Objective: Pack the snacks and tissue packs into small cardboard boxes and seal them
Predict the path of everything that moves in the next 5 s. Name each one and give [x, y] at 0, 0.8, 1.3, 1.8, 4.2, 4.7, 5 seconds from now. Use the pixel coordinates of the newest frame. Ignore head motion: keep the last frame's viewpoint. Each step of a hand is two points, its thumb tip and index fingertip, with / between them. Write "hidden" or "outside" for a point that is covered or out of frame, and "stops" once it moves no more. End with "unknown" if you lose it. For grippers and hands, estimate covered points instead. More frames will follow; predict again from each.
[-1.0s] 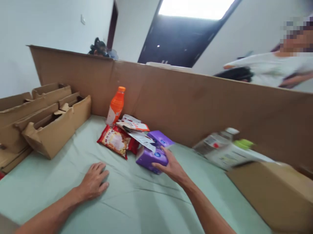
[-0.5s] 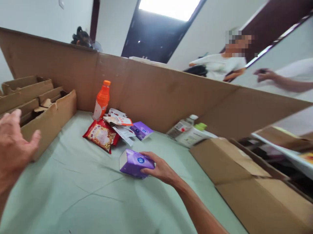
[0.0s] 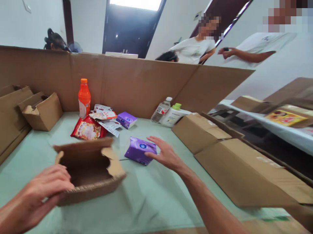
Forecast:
purple tissue pack: [141, 151] [142, 144] [140, 148] hidden [87, 173] stops
purple tissue pack: [127, 120] [127, 120] [127, 120] [127, 120] [163, 169] [166, 178] [149, 176]
small taped cardboard box: [89, 172] [104, 173] [101, 178] [96, 184] hidden [101, 178] [102, 179]
right hand: [145, 151]/[144, 139] [137, 183]/[137, 181] [141, 154]/[141, 139] unknown

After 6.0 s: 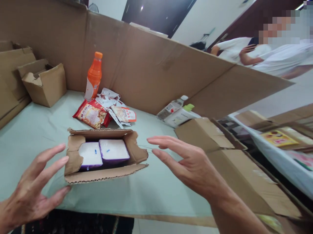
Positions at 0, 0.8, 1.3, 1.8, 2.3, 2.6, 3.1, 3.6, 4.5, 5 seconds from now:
small taped cardboard box: [104, 157] [102, 154] [90, 147] [140, 162] [168, 164] [175, 140] [196, 129] [188, 133] stops
small cardboard box with torn flaps: [45, 84] [45, 84] [45, 84] [45, 84] [45, 84] [45, 84] [45, 84] [45, 84] [39, 114] [59, 138]
left hand: [63, 176]/[70, 160] [73, 159]/[78, 144] unknown
right hand: [151, 148]/[142, 142] [124, 166]/[122, 133] [111, 162]/[101, 141] [157, 188]/[147, 159] [181, 189]/[173, 158] [183, 154]/[185, 139] [192, 131]/[201, 129] [108, 127]/[113, 116] [116, 126]/[114, 119] [116, 130]/[116, 122]

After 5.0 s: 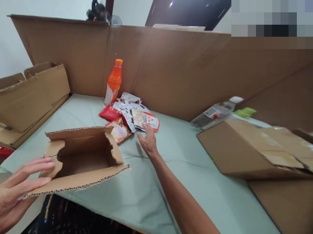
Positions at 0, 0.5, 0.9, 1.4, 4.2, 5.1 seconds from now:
small cardboard box with torn flaps: [80, 135] [102, 168] [135, 173] [131, 160] [138, 176] [138, 176]
white and orange snack pouch: [146, 120] [146, 120] [146, 120] [146, 120] hidden [146, 164]
right hand: [137, 135]/[137, 126] [111, 136]/[108, 132] [213, 164]/[196, 153] [153, 174]/[147, 169] [247, 135]/[276, 162] [145, 159]/[144, 163]

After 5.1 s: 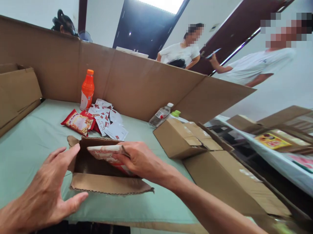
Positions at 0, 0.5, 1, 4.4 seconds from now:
small cardboard box with torn flaps: [105, 169] [104, 165] [103, 162] [110, 174]
white and orange snack pouch: [112, 158] [90, 167] hidden [113, 175]
red snack bag: [78, 122] [78, 122] [78, 122] [176, 121]
right hand: [114, 156]/[114, 160] [102, 171]/[102, 172] [99, 177]/[98, 179] [170, 142]/[166, 134]

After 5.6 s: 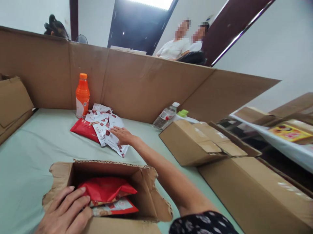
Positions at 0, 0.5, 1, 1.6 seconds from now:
small cardboard box with torn flaps: [108, 198] [112, 206] [111, 207] [106, 204]
white sachet with red print: [117, 143] [137, 154] [220, 160] [93, 177]
left hand: [73, 216]/[92, 211] outside/[96, 212] outside/[97, 213] outside/[95, 211]
right hand: [118, 144]/[107, 132] [137, 158]/[140, 154] [167, 174]/[166, 173] [104, 193]/[95, 179]

